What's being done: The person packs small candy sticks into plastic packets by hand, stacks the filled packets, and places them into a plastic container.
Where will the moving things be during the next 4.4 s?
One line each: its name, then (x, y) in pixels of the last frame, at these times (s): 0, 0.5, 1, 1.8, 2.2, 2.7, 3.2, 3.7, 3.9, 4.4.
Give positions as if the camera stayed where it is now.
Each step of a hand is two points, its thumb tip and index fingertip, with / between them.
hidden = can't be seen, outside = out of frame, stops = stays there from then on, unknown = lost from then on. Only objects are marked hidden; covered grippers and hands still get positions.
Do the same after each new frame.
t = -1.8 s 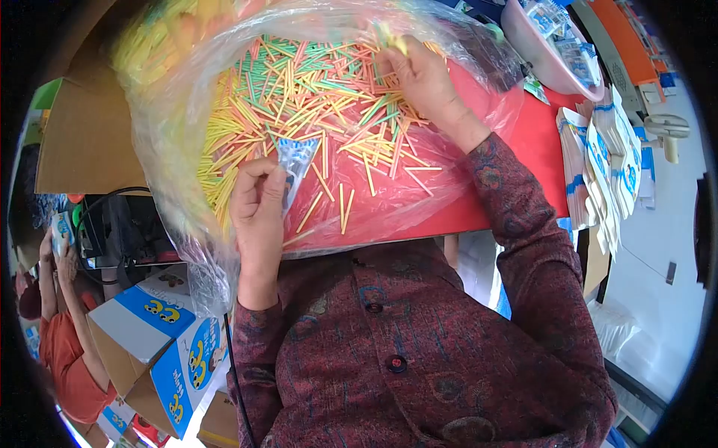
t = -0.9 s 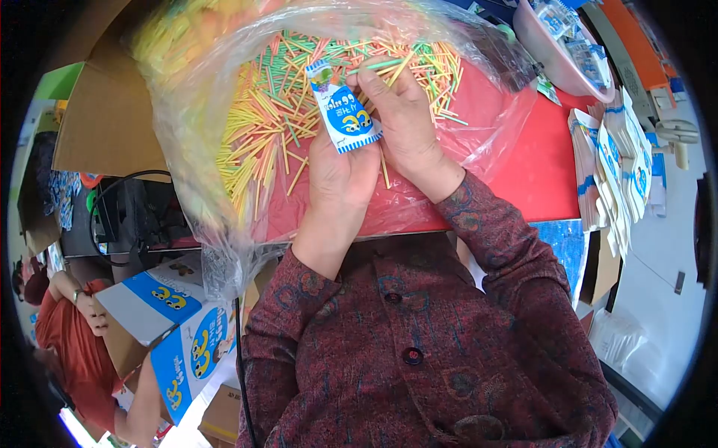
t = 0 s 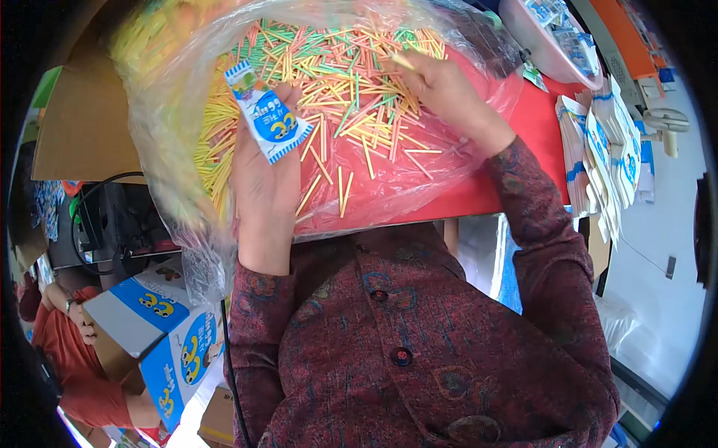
blue and white candy packet: (268, 114) (289, 147) (289, 148) (292, 148) (293, 148) (313, 112) (311, 106) (304, 109) (302, 108) (295, 109)
bunch of colored candy sticks: (402, 62) (375, 108) (371, 105) (393, 64) (372, 75) (397, 49) (356, 85) (359, 80) (354, 80) (334, 95)
left hand: (247, 110)/(262, 89) (267, 138)/(284, 118) (270, 141)/(284, 121) (281, 145)/(286, 121) (282, 145)/(288, 122) (297, 112)/(308, 86) (306, 102)/(316, 77) (296, 105)/(306, 79) (298, 102)/(309, 79) (286, 104)/(292, 82)
right hand: (402, 68)/(394, 54) (391, 128)/(350, 112) (385, 105)/(373, 91) (397, 69)/(398, 56) (384, 79)/(378, 64) (385, 36)/(374, 50) (359, 65)/(341, 67) (352, 64)/(342, 58) (345, 68)/(335, 60) (321, 121)/(307, 58)

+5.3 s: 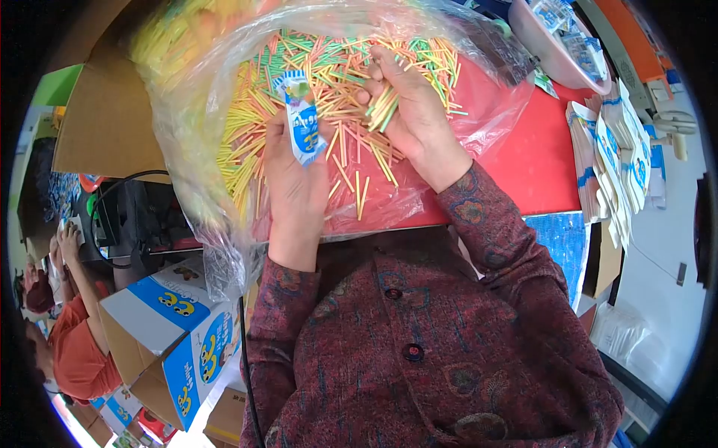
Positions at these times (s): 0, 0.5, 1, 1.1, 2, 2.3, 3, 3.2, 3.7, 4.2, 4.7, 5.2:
blue and white candy packet: (302, 119) (315, 140) (330, 148) (334, 151) (364, 157) (351, 160) (352, 177) (358, 172) (365, 178) (361, 164) (360, 161) (378, 170)
bunch of colored candy sticks: (385, 103) (371, 104) (382, 104) (385, 114) (385, 133) (434, 120) (388, 146) (395, 133) (408, 136) (414, 134) (419, 129) (406, 144)
left hand: (285, 117)/(293, 106) (293, 141)/(297, 138) (309, 144)/(309, 141) (314, 144)/(312, 142) (351, 152)/(345, 147) (332, 145)/(331, 144) (335, 144)/(329, 139) (343, 153)/(336, 144) (342, 155)/(333, 136) (356, 163)/(348, 152) (342, 158)/(337, 147) (373, 172)/(364, 160)
right hand: (388, 60)/(376, 57) (358, 96)/(350, 100) (344, 103)/(337, 101) (347, 121)/(341, 113) (367, 134)/(363, 127) (418, 70)/(398, 86) (356, 152)/(355, 146) (364, 137)/(361, 132) (377, 144)/(375, 136) (379, 146)/(388, 150) (384, 136)/(379, 133) (381, 157)/(374, 150)

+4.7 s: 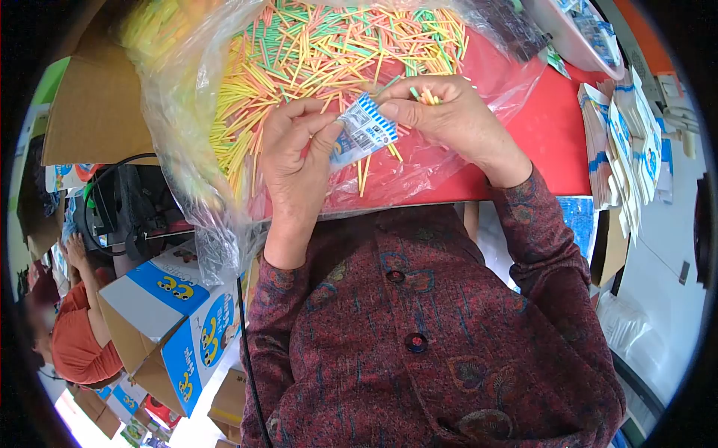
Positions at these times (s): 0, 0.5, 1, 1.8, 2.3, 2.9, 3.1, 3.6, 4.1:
blue and white candy packet: (360, 132) (381, 143) (374, 131) (377, 141) (366, 147) (374, 112) (379, 111) (445, 75) (497, 27)
bunch of colored candy sticks: (425, 97) (410, 114) (409, 100) (425, 100) (394, 98) (364, 121) (362, 120) hidden hidden
left hand: (340, 129)/(334, 117) (374, 144)/(364, 130) (361, 140)/(354, 130) (361, 140)/(360, 127) (362, 137)/(358, 127) (362, 120)/(353, 96) (371, 126)/(367, 105) (369, 114)/(367, 99) (247, 153)/(247, 140)
right hand: (386, 105)/(380, 102) (383, 129)/(375, 121) (379, 107)/(378, 104) (450, 28)/(403, 54) (369, 81)/(342, 89) (382, 108)/(378, 51) (385, 113)/(373, 85) (433, 90)/(423, 90) (494, 32)/(497, 47)

